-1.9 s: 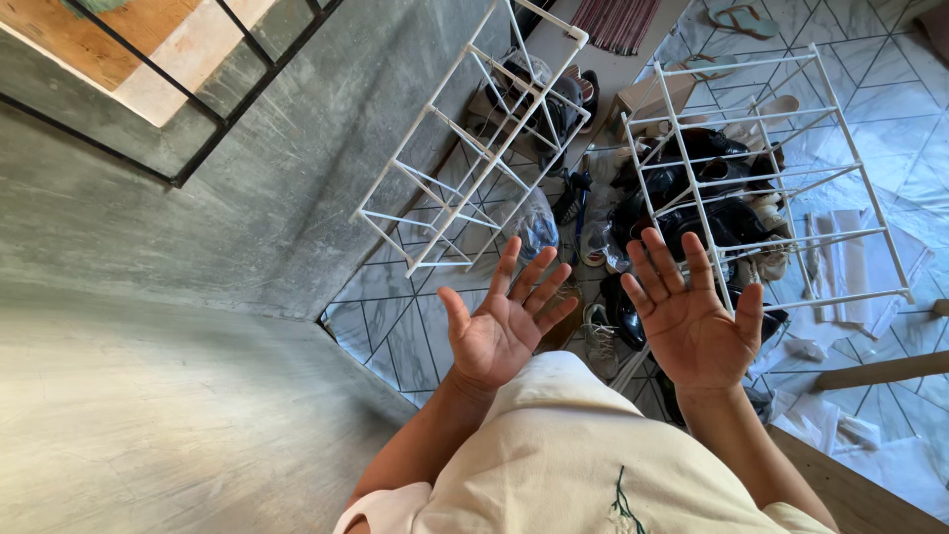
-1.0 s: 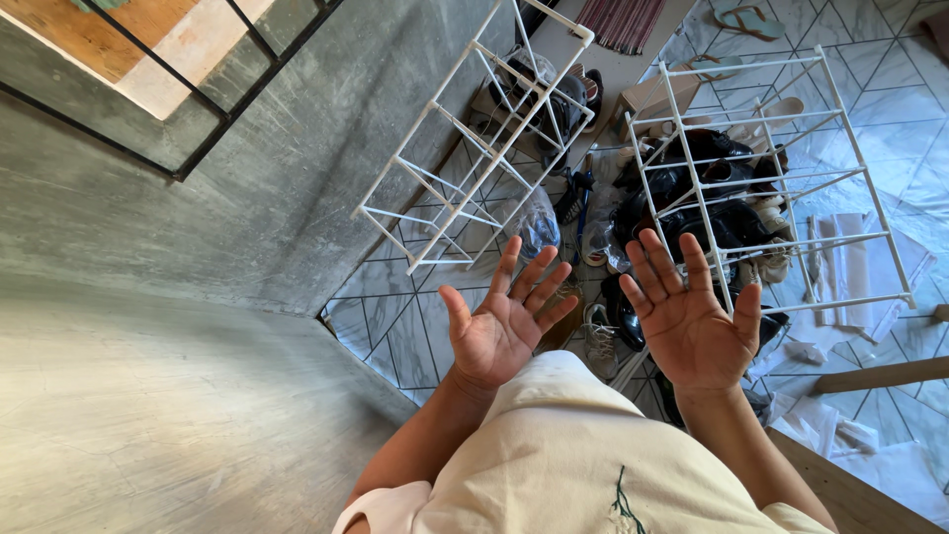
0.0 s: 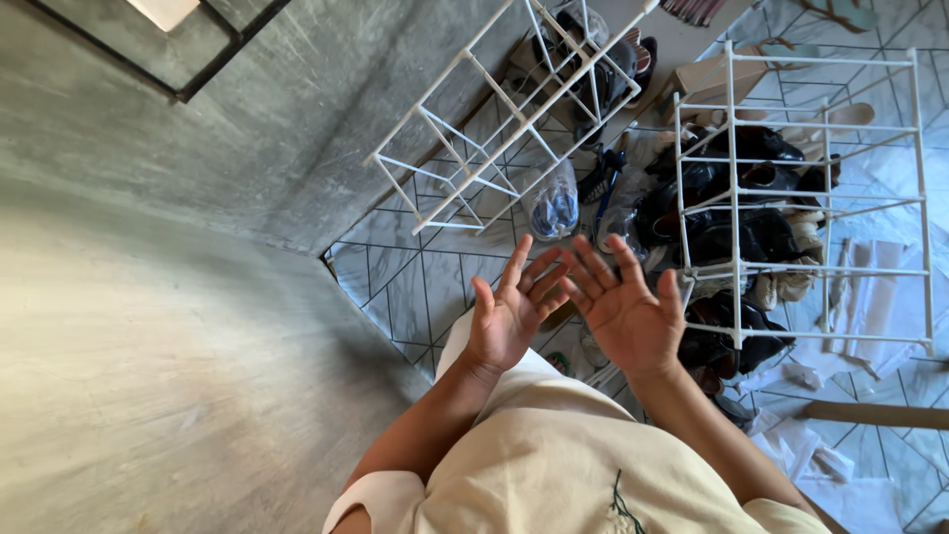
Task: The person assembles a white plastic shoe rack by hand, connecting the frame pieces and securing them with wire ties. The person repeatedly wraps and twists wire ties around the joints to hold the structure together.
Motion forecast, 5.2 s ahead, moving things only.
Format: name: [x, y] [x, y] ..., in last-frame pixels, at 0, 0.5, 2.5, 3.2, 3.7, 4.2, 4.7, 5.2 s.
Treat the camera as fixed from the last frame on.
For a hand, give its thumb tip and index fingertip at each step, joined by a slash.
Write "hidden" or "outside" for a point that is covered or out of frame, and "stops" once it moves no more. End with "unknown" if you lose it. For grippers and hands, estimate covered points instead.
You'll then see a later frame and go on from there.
white plastic shoe rack frame: [504, 122] [504, 122] [574, 47] [591, 28] [607, 62] [597, 68] [601, 72] [601, 55]
left hand: [469, 279]/[528, 237] [547, 279]/[539, 259] [531, 80]/[530, 95] [552, 89]/[547, 97] [559, 103]/[555, 109] [551, 104]/[546, 111] [552, 115]/[552, 120] [559, 116]/[553, 123]
right hand: [674, 268]/[611, 236] [615, 290]/[582, 277] [573, 158]/[571, 142] [580, 101]/[573, 108] [649, 86]/[636, 98] [628, 131]/[614, 139] [653, 47]/[639, 47] [600, 162]/[606, 161]

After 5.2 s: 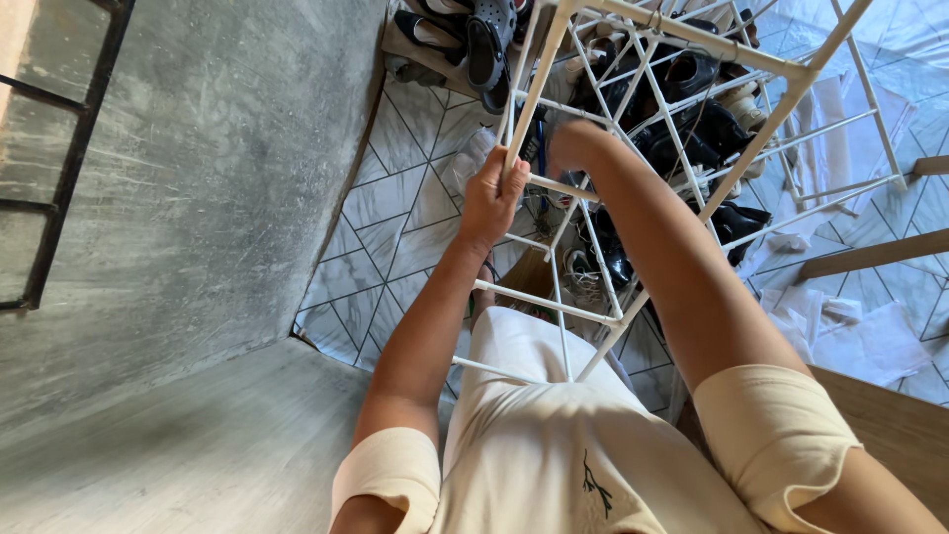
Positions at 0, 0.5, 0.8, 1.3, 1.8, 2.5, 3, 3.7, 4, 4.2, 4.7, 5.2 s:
white plastic shoe rack frame: [605, 185] [611, 186] [635, 194] [663, 203] [679, 214] [711, 231] [720, 233] [684, 227] [670, 211] [679, 209] [678, 190] [700, 198]
thin wire tie: hidden [547, 215] [547, 215] [640, 206] [655, 217] [705, 281] [718, 287] [644, 292] [663, 324] [658, 304] [644, 283] [748, 268]
left hand: [523, 165]/[519, 171] [534, 157]/[531, 160] [555, 157]/[549, 152] [611, 197]/[626, 179] [655, 256]/[664, 249] [684, 271]/[693, 258] [698, 308]/[708, 259] [634, 341]/[682, 226] [627, 315]/[653, 207] [634, 311]/[675, 217] [671, 306]/[698, 264] [676, 312]/[695, 276]
right hand: [570, 165]/[575, 160] [592, 142]/[601, 113] [612, 197]/[612, 182] [663, 204]/[652, 200] [753, 250]/[741, 236] [728, 301]/[715, 296] [744, 327]/[742, 292] [674, 299]/[679, 283] [693, 311]/[706, 305] [687, 300]/[696, 299] [669, 287]/[667, 291] [779, 316]/[788, 309]

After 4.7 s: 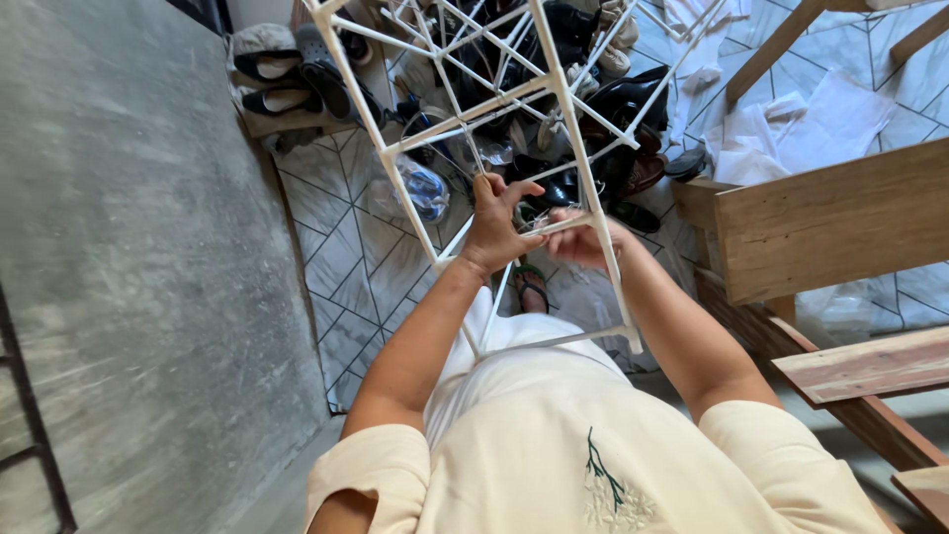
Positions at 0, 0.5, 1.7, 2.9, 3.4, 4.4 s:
white plastic shoe rack frame: [482, 141] [510, 133] [483, 136] [533, 144] stops
thin wire tie: [537, 223] [589, 166] [494, 165] [636, 122] [609, 107] [463, 126]
left hand: [545, 239]/[539, 192] [558, 239]/[547, 202] [535, 231]/[522, 178] [570, 254]/[556, 193] stops
right hand: [557, 213]/[559, 218] [640, 191]/[645, 178] [563, 208]/[553, 177] [715, 91]/[700, 114] [666, 102]/[674, 78] [460, 122]/[439, 117]

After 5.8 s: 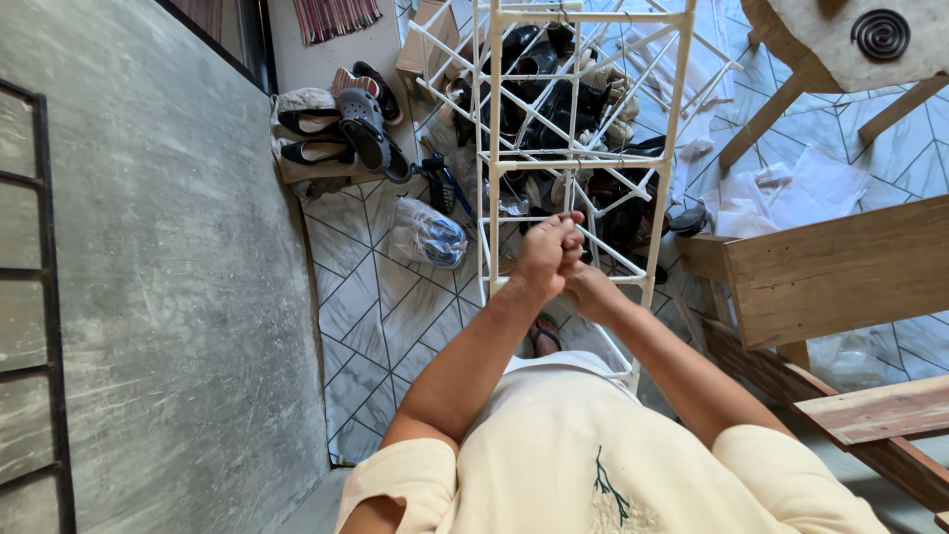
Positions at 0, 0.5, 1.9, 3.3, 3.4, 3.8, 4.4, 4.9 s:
white plastic shoe rack frame: [571, 178] [570, 180] [500, 182] [495, 204] [496, 201] [493, 204] [493, 198] [503, 211]
thin wire tie: [571, 200] [551, 322] [571, 210] [517, 167] [519, 169] [501, 170] [501, 189] [506, 192]
left hand: [567, 220]/[576, 219] [559, 241]/[561, 246] [501, 197]/[506, 204] [501, 230]/[498, 242] [502, 233]/[498, 244] [502, 236]/[499, 247] [493, 253]/[494, 265] [511, 271]/[506, 284]
right hand: [560, 289]/[549, 282] [598, 322]/[583, 345] [607, 242]/[599, 252] [517, 189]/[504, 157] [514, 183]/[512, 153] [498, 173]/[501, 162] [504, 180]/[504, 177] [509, 185]/[517, 188]

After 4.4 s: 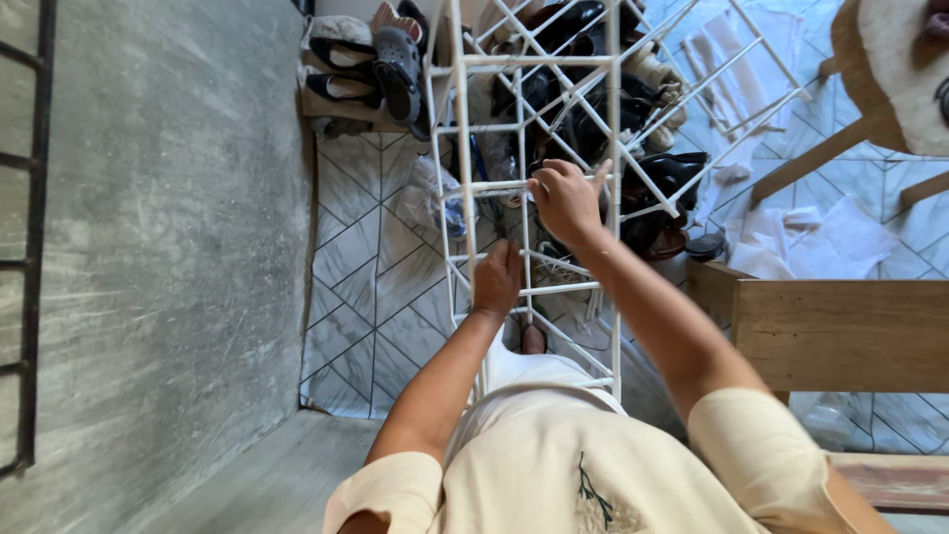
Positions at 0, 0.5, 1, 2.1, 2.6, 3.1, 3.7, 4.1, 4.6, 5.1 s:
white plastic shoe rack frame: [526, 193] [533, 208] [539, 209] [540, 180] [522, 159] [519, 158] [487, 134] [506, 130] [545, 164] [525, 174]
thin wire tie: [537, 185] [538, 187] [527, 243] [592, 293] [554, 194] [534, 254] [603, 284] hidden hidden hidden
left hand: [513, 248]/[511, 261] [528, 271]/[520, 283] [547, 279]/[533, 288] [492, 183]/[499, 194] [521, 191]/[523, 200] [489, 179]/[499, 187] [484, 163]/[491, 168] [501, 198]/[510, 201] [518, 253]/[524, 261] [459, 169]/[458, 160]
right hand: [542, 177]/[542, 174] [543, 182]/[549, 186] [519, 229]/[535, 232] [616, 301]/[614, 303] [548, 197]/[544, 201] [549, 251]/[547, 263] [611, 302]/[611, 302] [557, 165]/[565, 150] [530, 228]/[534, 226] [525, 297]/[558, 283]

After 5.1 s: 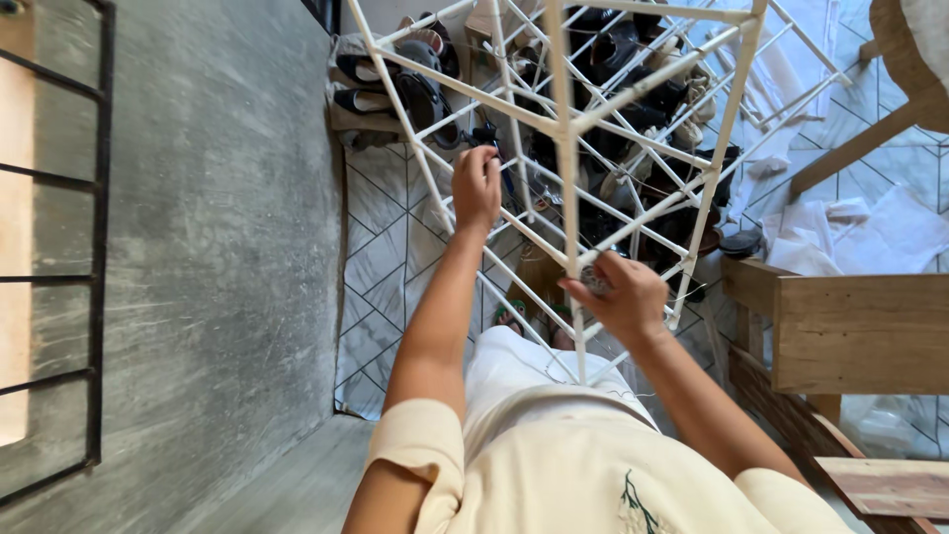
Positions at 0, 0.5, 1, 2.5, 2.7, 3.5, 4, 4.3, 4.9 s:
white plastic shoe rack frame: [560, 163] [588, 163] [573, 161] [582, 163] [570, 156] [569, 134] [621, 157] [640, 162] [625, 163]
left hand: [493, 161]/[492, 153] [519, 152]/[500, 140] [504, 137]/[476, 158] [449, 111]/[425, 102] [448, 108]/[418, 97] [644, 225]/[623, 189] [627, 219]/[612, 219] [630, 220]/[618, 213] [649, 237]/[649, 221]
right hand: [562, 285]/[595, 271] [636, 313]/[663, 307] [650, 306]/[661, 301] [737, 246]/[716, 253] [724, 228]/[708, 239] [647, 246]/[630, 239] [670, 233]/[673, 228] [693, 229]/[703, 230] [645, 242]/[651, 243]

